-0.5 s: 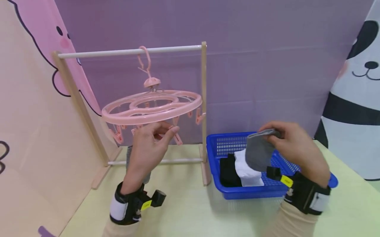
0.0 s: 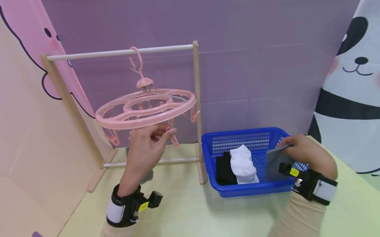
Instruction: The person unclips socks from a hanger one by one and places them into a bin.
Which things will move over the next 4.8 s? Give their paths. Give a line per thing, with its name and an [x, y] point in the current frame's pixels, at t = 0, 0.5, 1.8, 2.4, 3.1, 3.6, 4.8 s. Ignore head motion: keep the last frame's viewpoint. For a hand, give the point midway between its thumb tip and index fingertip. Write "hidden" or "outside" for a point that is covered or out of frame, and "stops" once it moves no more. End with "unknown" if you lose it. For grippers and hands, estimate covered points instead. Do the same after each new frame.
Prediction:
gray sock: [277, 163] [272, 162] [265, 167] stops
gray sock: [147, 176] [147, 176] [147, 176] [147, 176] [147, 176] [147, 176] [147, 165]
left hand: [176, 131] [177, 133] [178, 136] [179, 135] [176, 137] [174, 136] [153, 135]
right hand: [285, 151] [282, 149] [231, 120] [174, 128] [168, 123] [169, 121] [176, 118]

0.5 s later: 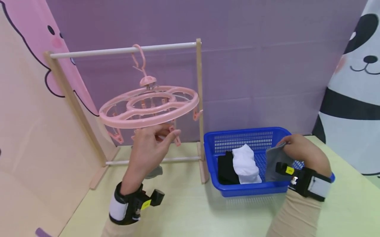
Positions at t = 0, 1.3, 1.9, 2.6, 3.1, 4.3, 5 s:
pink round clip hanger: [149, 105] [149, 105] [151, 105] [149, 105] [148, 105] [148, 104] [130, 105]
gray sock: [275, 162] [270, 167] stops
gray sock: [154, 172] [154, 172] [154, 172] [154, 172] [154, 172] [149, 164] [161, 159]
left hand: [179, 132] [181, 135] [181, 134] [178, 135] [177, 135] [155, 134] [157, 124]
right hand: [286, 149] [234, 119] [176, 127] [171, 121] [171, 119] [178, 117] [173, 130]

